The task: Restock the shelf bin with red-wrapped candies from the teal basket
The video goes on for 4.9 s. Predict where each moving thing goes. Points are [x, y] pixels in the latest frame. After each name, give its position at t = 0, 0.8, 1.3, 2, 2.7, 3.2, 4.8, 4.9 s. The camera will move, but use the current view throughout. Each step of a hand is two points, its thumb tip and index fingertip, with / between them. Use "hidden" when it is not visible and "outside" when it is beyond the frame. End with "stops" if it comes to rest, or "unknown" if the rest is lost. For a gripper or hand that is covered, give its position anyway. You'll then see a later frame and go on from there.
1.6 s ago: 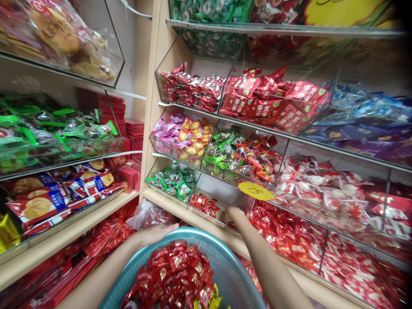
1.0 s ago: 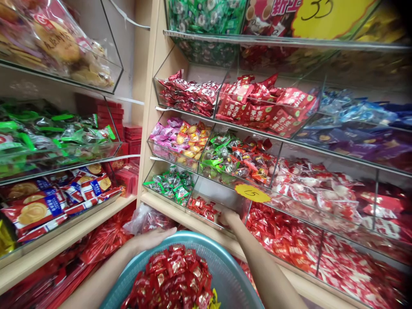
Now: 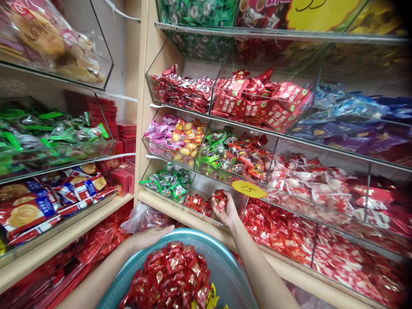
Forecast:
teal plastic basket: [178, 288] [179, 289] [179, 289] [178, 296] outside outside stops
handful of red-wrapped candies: [220, 202] [217, 212] [219, 213] [221, 211] [196, 263] hidden hidden hidden
right hand: [221, 192]/[218, 193] [215, 223]/[219, 222] [218, 220]/[221, 219] [220, 219]/[223, 218] [191, 272]/[193, 263] outside/[177, 302] unknown

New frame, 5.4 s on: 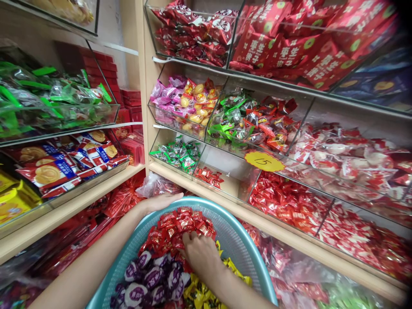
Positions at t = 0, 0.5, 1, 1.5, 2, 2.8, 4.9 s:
teal plastic basket: [182, 264] [181, 264] [181, 265] [182, 264] [186, 253] [189, 239] [186, 237]
handful of red-wrapped candies: hidden hidden hidden hidden hidden [203, 174] [214, 168]
right hand: [180, 250]/[186, 241] [192, 224]/[185, 225] [188, 233]/[184, 233] [178, 256]/[173, 240] [211, 176]/[209, 173] [199, 179]/[199, 172] [214, 165]/[217, 163]

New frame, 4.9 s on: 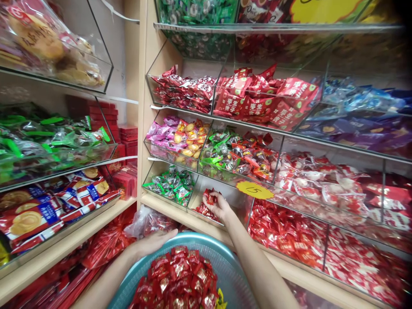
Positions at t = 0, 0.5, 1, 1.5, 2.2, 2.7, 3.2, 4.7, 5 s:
teal plastic basket: [183, 291] [182, 294] [181, 298] [181, 300] outside outside outside stops
handful of red-wrapped candies: [210, 197] [212, 198] [214, 198] [215, 199] [197, 261] hidden hidden hidden hidden
right hand: [210, 194]/[213, 193] [218, 190]/[213, 191] [216, 193]/[217, 192] [214, 191]/[213, 192] [191, 253]/[192, 257] [176, 293]/[183, 295] [197, 247]/[190, 258] outside outside

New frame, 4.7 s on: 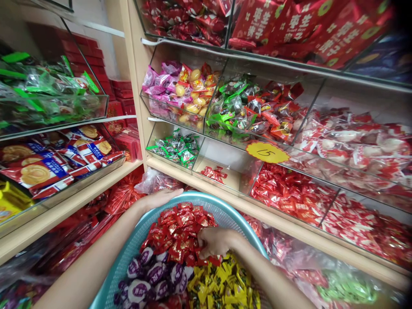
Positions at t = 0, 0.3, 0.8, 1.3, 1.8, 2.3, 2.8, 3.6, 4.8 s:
right hand: [202, 261]/[210, 256] [206, 251]/[209, 254] [209, 249]/[213, 251] [208, 254]/[211, 254] [200, 240]/[201, 239] [198, 231]/[198, 225] [201, 238]/[199, 228] [203, 244]/[200, 234] [206, 258]/[201, 247]

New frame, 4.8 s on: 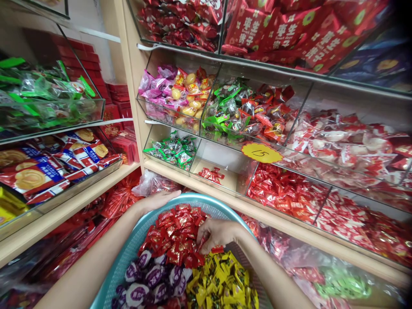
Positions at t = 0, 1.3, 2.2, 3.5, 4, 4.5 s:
teal plastic basket: [180, 263] [181, 263] [180, 263] [181, 263] [182, 261] [186, 252]
right hand: [204, 259]/[199, 249] [200, 233]/[195, 231] [206, 248]/[196, 241] [204, 245]/[204, 246] [200, 241]/[205, 241] [219, 175]/[210, 167]

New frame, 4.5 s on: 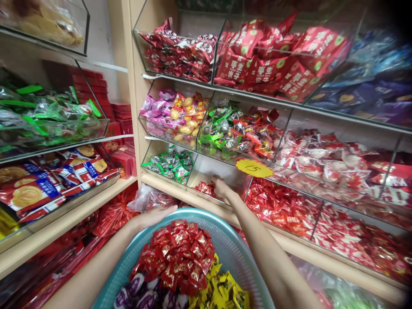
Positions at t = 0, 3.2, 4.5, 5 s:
right hand: [216, 189]/[207, 181] [214, 185]/[214, 184] [220, 191]/[220, 187] [222, 200]/[220, 195]

